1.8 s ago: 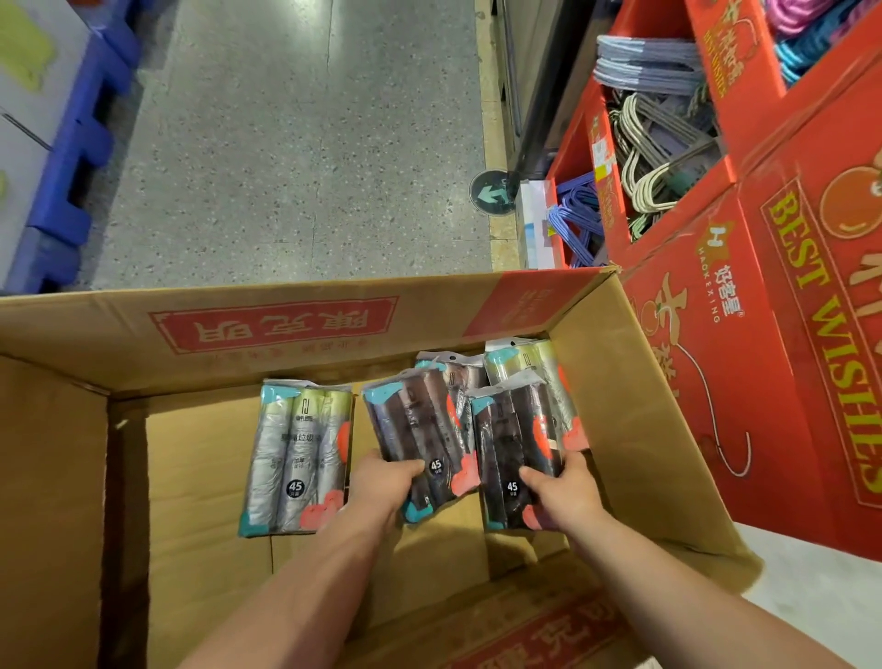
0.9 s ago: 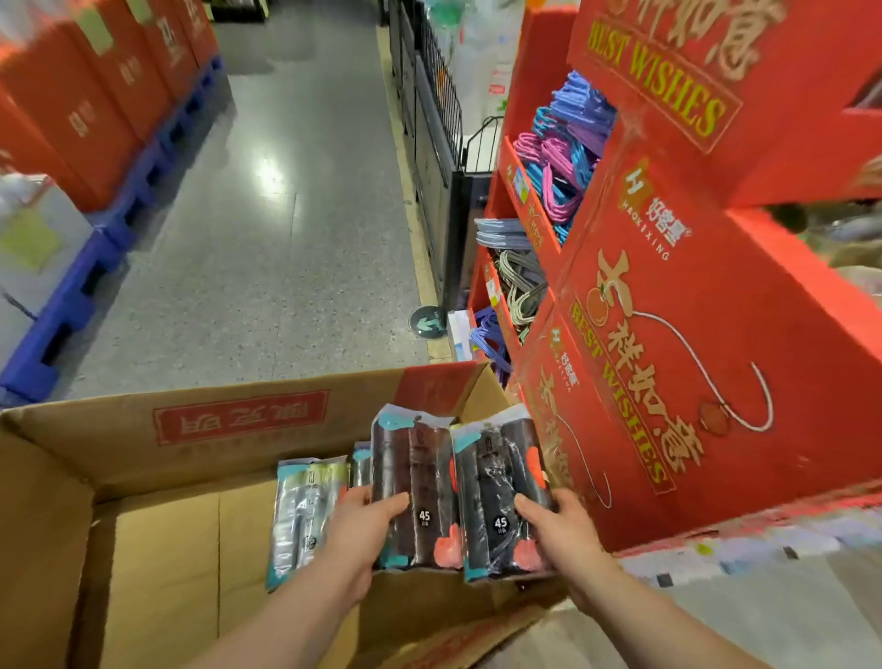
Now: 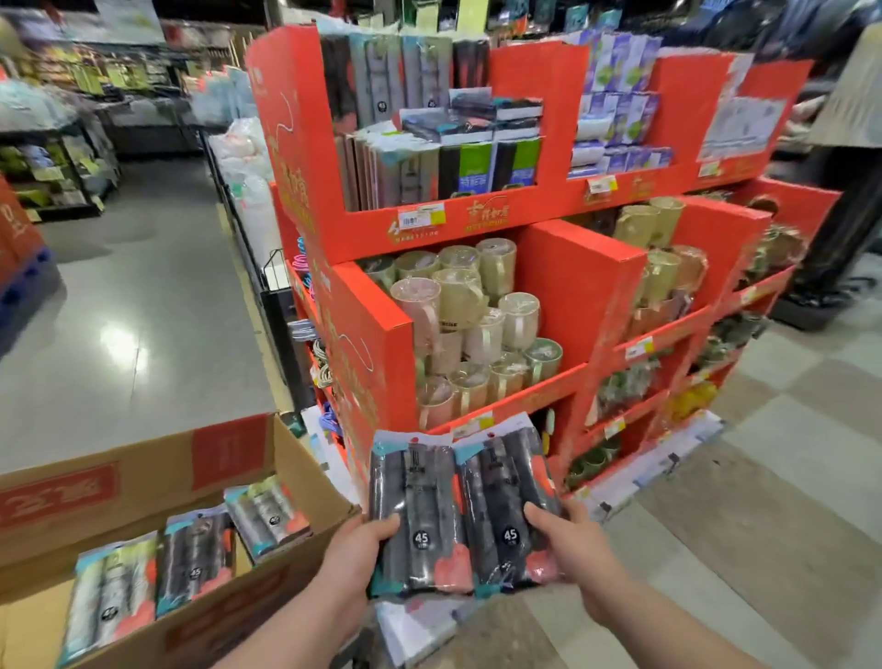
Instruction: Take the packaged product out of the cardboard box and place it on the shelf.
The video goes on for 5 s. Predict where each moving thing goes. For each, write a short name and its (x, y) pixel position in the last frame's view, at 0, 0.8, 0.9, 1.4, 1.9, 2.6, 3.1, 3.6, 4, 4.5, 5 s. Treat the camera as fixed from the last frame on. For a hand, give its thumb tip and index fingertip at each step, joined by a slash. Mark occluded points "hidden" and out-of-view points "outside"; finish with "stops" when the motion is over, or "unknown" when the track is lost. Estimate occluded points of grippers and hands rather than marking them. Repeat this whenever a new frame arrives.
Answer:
black garbage bag pack: (418, 517) (584, 373) (587, 346) (530, 239) (451, 179) (417, 142) (419, 137) (422, 133) (434, 109) (497, 61) (505, 73)
black garbage bag pack: (507, 506) (680, 383) (680, 355) (599, 248) (514, 171) (462, 89) (456, 97) (452, 99) (455, 98) stops
left hand: (399, 521)/(393, 527) (562, 374)/(563, 378) (566, 347)/(568, 354) (512, 243)/(514, 249) (434, 185)/(440, 192) (402, 149)/(401, 153) (405, 145)/(403, 153) (406, 143)/(406, 150) (415, 116)/(419, 123) (482, 67)/(489, 77) (474, 117)/(456, 99)
right hand: (521, 505)/(533, 501) (696, 376)/(697, 384) (693, 347)/(694, 359) (611, 244)/(612, 255) (530, 178)/(528, 178) (477, 82)/(476, 89) (456, 90)/(467, 116) (461, 122)/(450, 96) (465, 106)/(459, 85) (505, 110)/(496, 61) (519, 96)/(505, 71)

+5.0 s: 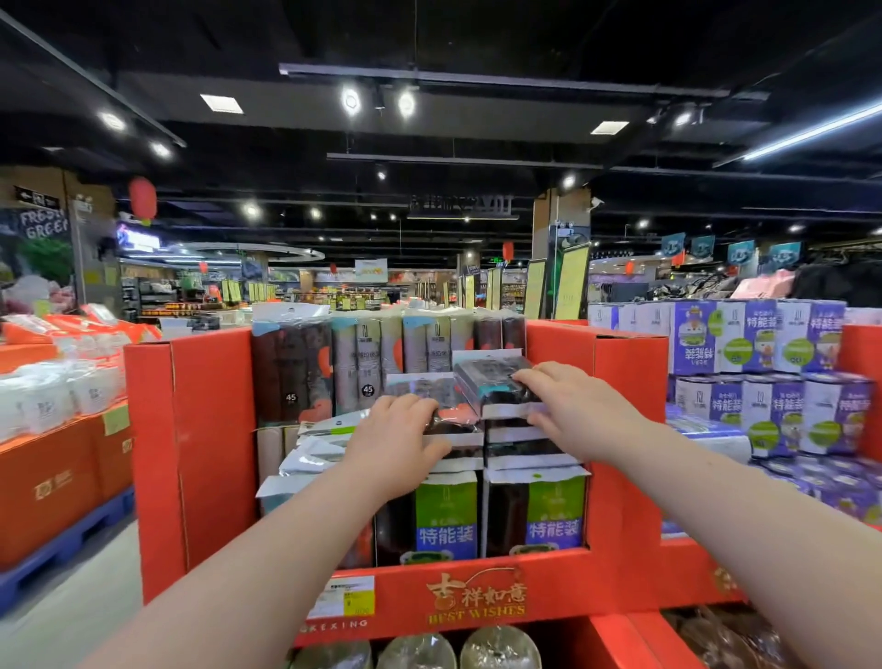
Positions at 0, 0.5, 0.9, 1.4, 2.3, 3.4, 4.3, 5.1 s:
left hand: (449, 432)/(435, 398) (443, 427)/(433, 390) (443, 426)/(432, 385) (428, 532)/(412, 489) outside unknown
right hand: (527, 407)/(511, 366) (519, 404)/(511, 364) (521, 404)/(511, 361) (526, 551)/(511, 502) outside outside outside outside

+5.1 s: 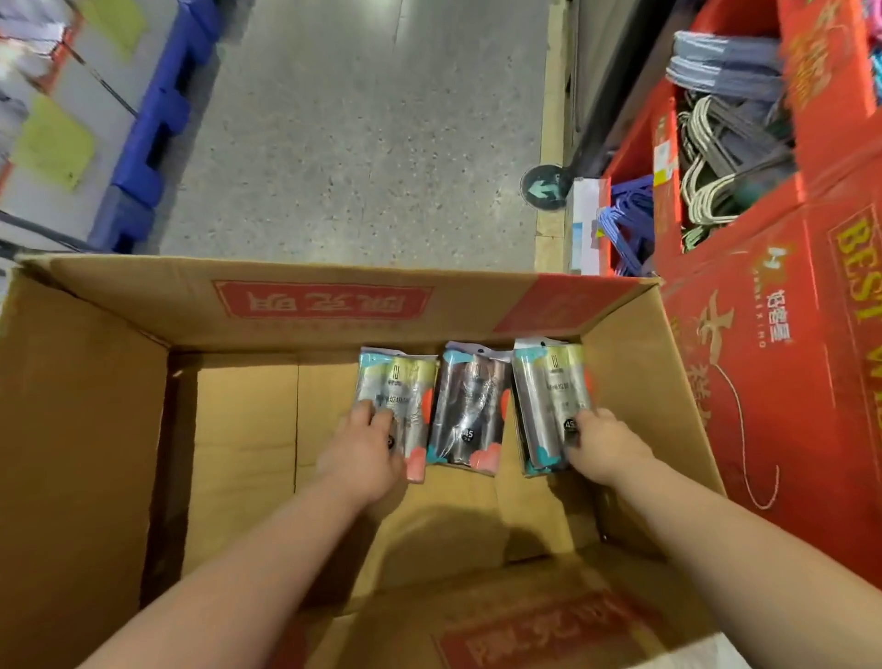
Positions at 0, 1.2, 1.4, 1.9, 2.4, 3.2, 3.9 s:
silver garbage bag pack: (394, 411) (392, 416) (394, 419) (416, 432) (517, 447) outside hidden
silver garbage bag pack: (554, 403) (539, 414) (537, 418) (546, 432) (659, 499) outside hidden
left hand: (404, 443)/(389, 403) (385, 419)/(363, 412) (387, 423)/(365, 414) (413, 438)/(397, 417) (515, 469)/(499, 435) outside unknown
right hand: (562, 447)/(572, 419) (529, 442)/(567, 436) (538, 442)/(568, 438) (539, 455)/(565, 436) (656, 529)/(683, 485) outside unknown

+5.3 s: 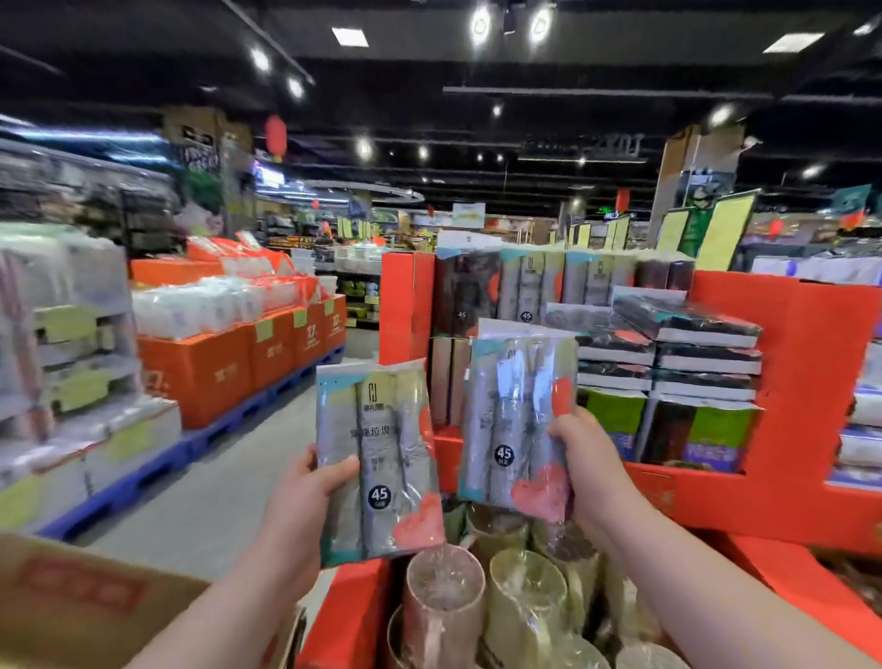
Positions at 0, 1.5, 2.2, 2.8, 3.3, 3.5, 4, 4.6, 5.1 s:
silver garbage bag pack: (378, 462) (297, 437) (305, 440) (360, 425) (458, 373) (474, 345) (461, 319) (450, 388) (449, 392)
silver garbage bag pack: (517, 422) (431, 377) (426, 388) stops
left hand: (362, 463)/(366, 444) (279, 436)/(282, 420) (288, 438)/(291, 419) (339, 426)/(346, 408) (430, 386)/(422, 368) (420, 467)/(411, 423) (426, 542)/(414, 496) (425, 508)/(418, 479) (426, 544)/(417, 498)
right hand: (543, 426)/(537, 421) (422, 399)/(431, 392) (421, 372)/(431, 361) (423, 320)/(420, 317) (480, 320)/(473, 292) (481, 289)/(489, 269) (452, 269)/(474, 251) (437, 354)/(452, 354) (443, 380)/(444, 359)

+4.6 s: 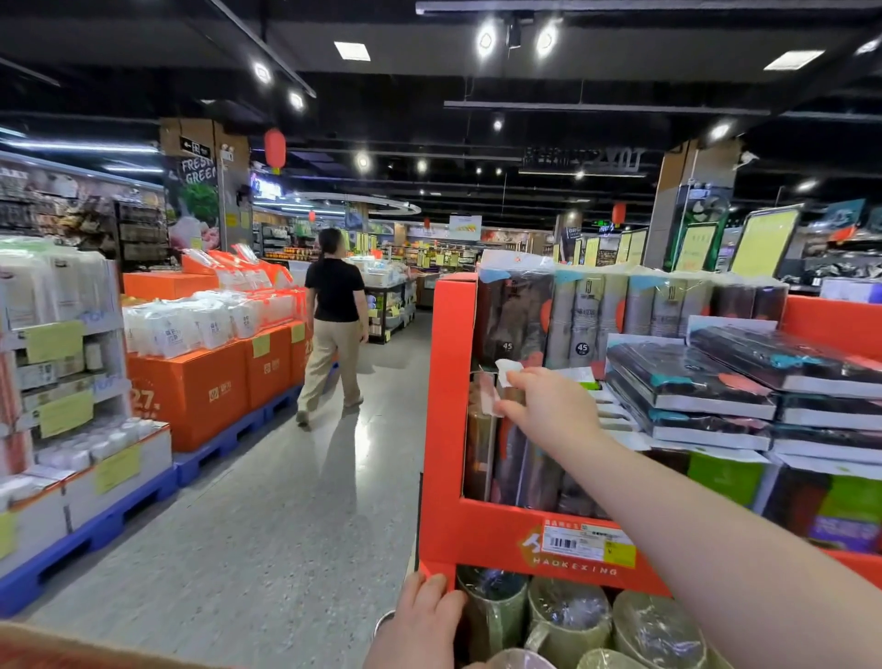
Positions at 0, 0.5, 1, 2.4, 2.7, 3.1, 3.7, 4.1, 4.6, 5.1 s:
left hand: (496, 610)/(474, 558) (496, 655)/(472, 581) (477, 647)/(460, 590) outside outside outside outside outside outside outside
right hand: (495, 401)/(509, 400) (502, 432)/(498, 404) (535, 474)/(520, 415) outside outside outside outside outside outside outside

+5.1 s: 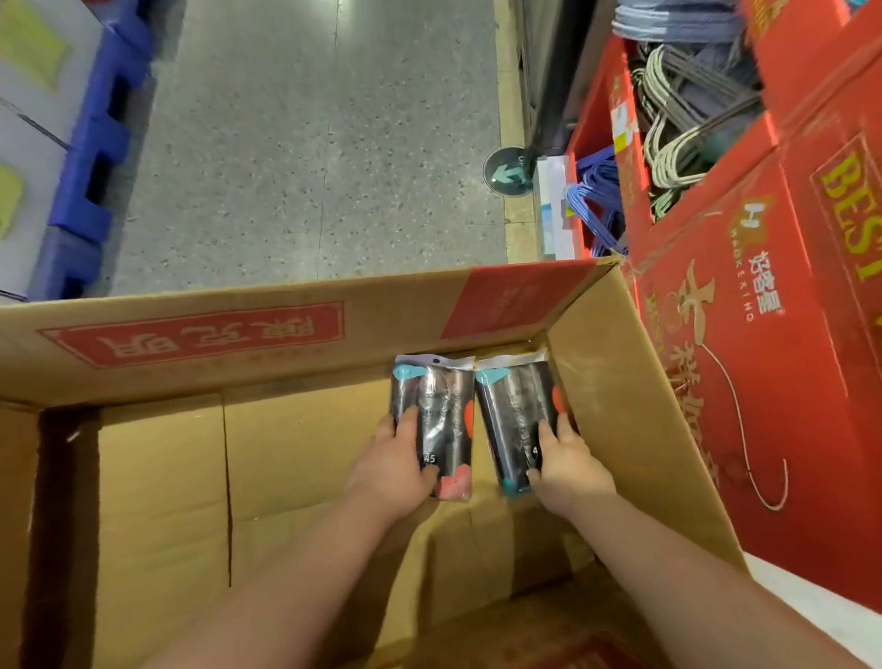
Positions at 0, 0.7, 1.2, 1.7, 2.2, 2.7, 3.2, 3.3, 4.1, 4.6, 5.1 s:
black garbage bag pack: (433, 425) (419, 458) (422, 467) (499, 459) outside outside hidden hidden hidden hidden hidden
black garbage bag pack: (521, 421) (506, 458) (518, 451) (677, 478) outside hidden hidden hidden hidden hidden hidden
left hand: (434, 461)/(411, 397) (412, 456)/(385, 444) (414, 462)/(385, 450) (481, 450)/(450, 415) outside/(648, 664) unknown
right hand: (535, 465)/(542, 409) (505, 480)/(533, 472) (525, 464)/(547, 447) (691, 496)/(713, 461) outside unknown

